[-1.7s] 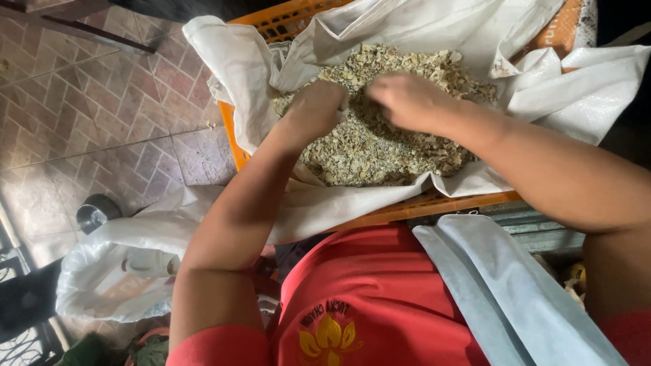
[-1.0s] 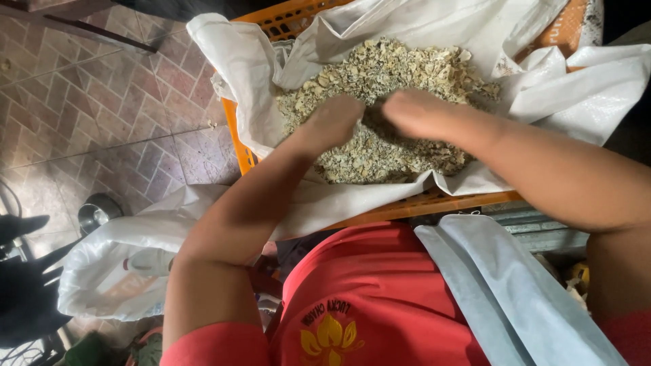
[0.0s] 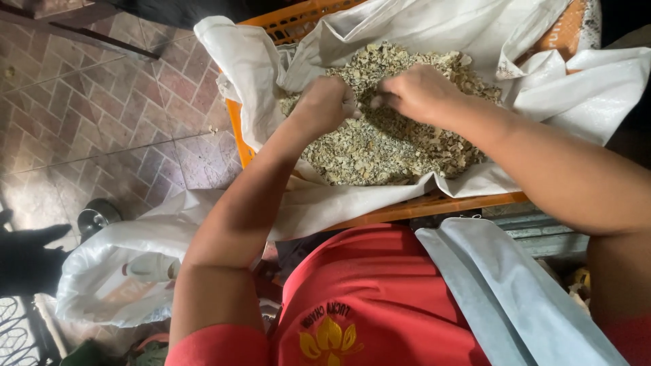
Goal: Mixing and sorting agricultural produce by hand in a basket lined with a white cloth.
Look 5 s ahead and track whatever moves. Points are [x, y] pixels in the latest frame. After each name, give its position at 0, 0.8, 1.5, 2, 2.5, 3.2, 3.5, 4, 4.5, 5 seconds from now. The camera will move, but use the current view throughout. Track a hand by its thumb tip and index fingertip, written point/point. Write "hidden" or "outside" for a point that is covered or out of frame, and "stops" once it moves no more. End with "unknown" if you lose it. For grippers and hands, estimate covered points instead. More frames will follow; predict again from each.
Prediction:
left hand: [358, 110]/[344, 120] [365, 114]/[367, 117] [366, 95]/[349, 109] [354, 98]/[350, 97] [347, 91]/[348, 73] [355, 138]/[368, 110] [337, 99]/[346, 100] [371, 159]/[362, 97] [360, 146]/[366, 134] [345, 108]/[351, 101]
right hand: [383, 101]/[384, 106] [393, 100]/[395, 105] [392, 94]/[386, 100] [404, 131]/[394, 132] [387, 77]/[405, 89] [413, 130]/[394, 116] [406, 83]/[403, 88] [390, 159]/[364, 94] [411, 127]/[387, 118] [408, 100]/[393, 87]

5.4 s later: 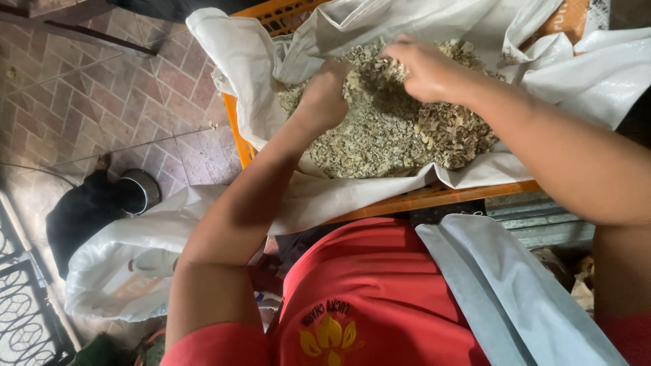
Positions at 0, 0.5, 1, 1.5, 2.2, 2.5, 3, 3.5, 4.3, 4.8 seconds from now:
left hand: [328, 101]/[350, 80] [366, 82]/[344, 100] [349, 165]/[357, 108] [343, 96]/[360, 89] [332, 96]/[350, 68] [330, 90]/[347, 79] [367, 101]/[345, 99] [294, 108]/[298, 111] [304, 129]/[299, 124] [327, 153]/[324, 154]
right hand: [418, 83]/[383, 62] [382, 69]/[397, 75] [400, 172]/[372, 118] [414, 108]/[392, 99] [413, 87]/[384, 65] [406, 74]/[386, 64] [370, 86]/[381, 68] [474, 57]/[472, 76] [462, 114]/[470, 117] [444, 119]/[442, 116]

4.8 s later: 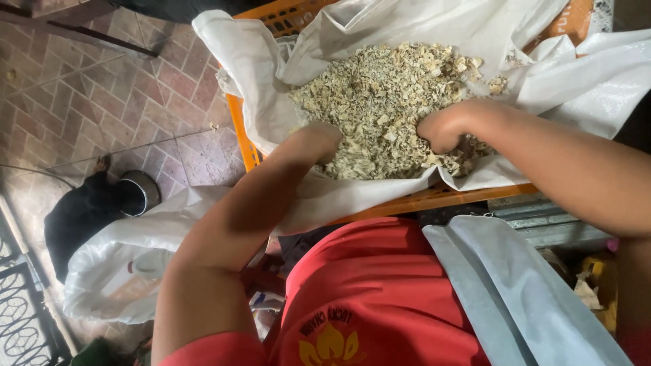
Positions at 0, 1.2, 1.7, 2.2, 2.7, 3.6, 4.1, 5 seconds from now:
pile of dried beige produce flakes: [387, 110] [381, 97] [385, 98] [381, 94] [381, 95] [380, 92] [381, 92] [387, 86]
left hand: [327, 152]/[324, 152] [331, 113]/[342, 100] [305, 78]/[313, 61] [309, 140]/[313, 141] [329, 167]/[326, 163] [363, 160]/[359, 167] [343, 97]/[338, 68] [338, 86]/[327, 75]
right hand: [445, 116]/[442, 113] [420, 93]/[401, 61] [464, 57]/[451, 61] [469, 109]/[480, 116] [451, 151]/[450, 147] [396, 154]/[397, 137] [416, 72]/[415, 54] [393, 159]/[351, 160]

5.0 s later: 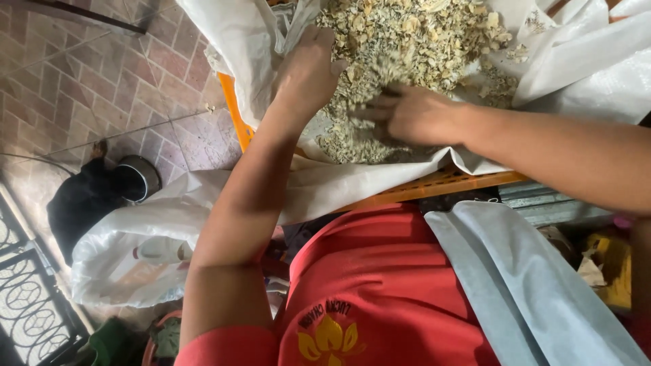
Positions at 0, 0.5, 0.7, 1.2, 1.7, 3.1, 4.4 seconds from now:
pile of dried beige produce flakes: [397, 63] [395, 71] [395, 72] [393, 72] [395, 74] [398, 80] [399, 73]
left hand: [342, 64]/[329, 52] [343, 64]/[329, 51] [341, 62]/[326, 57] [371, 100]/[390, 35] [352, 97]/[379, 63] [370, 55]/[350, 73] [368, 87]/[380, 90]
right hand: [403, 144]/[357, 145] [399, 44]/[409, 34] [413, 24]/[426, 31] [441, 82]/[393, 18] [435, 66]/[403, 61] [413, 42]/[430, 49] [424, 69]/[389, 63]

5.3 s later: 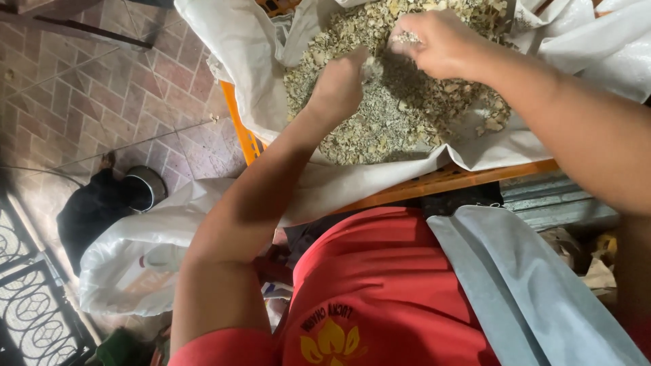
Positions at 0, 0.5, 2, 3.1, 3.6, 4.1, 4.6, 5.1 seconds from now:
left hand: [349, 76]/[365, 64] [356, 86]/[373, 64] [329, 73]/[341, 74] [350, 68]/[364, 59] [371, 99]/[381, 101] [372, 126]/[376, 111] [371, 66]/[368, 85] [369, 66]/[359, 85]
right hand: [404, 54]/[396, 49] [397, 63]/[387, 43] [397, 135]/[361, 118] [397, 64]/[383, 50] [384, 58]/[412, 70] [426, 96]/[410, 93] [388, 58]/[410, 72] [395, 49]/[414, 61]

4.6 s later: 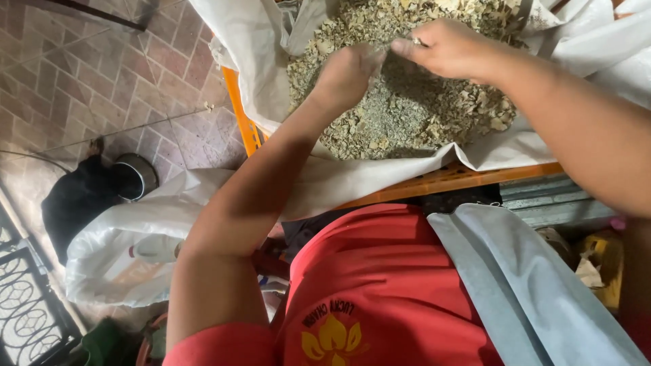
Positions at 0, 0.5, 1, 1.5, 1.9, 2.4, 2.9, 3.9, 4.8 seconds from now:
pile of dried beige produce flakes: [401, 75] [402, 77] [402, 77] [400, 77] [400, 73] [403, 73] [402, 75] [407, 75] [418, 71]
left hand: [379, 59]/[375, 79] [377, 59]/[366, 78] [377, 59]/[363, 78] [380, 61]/[359, 73] [374, 139]/[377, 64] [348, 82]/[367, 66] [357, 61]/[362, 61] [346, 55]/[357, 59] [359, 51]/[350, 42]
right hand: [398, 52]/[420, 67] [405, 42]/[424, 56] [409, 41]/[419, 52] [404, 41]/[425, 57] [429, 109]/[388, 100] [413, 67]/[404, 66] [403, 57]/[408, 49] [408, 45]/[418, 57] [380, 150]/[356, 147]

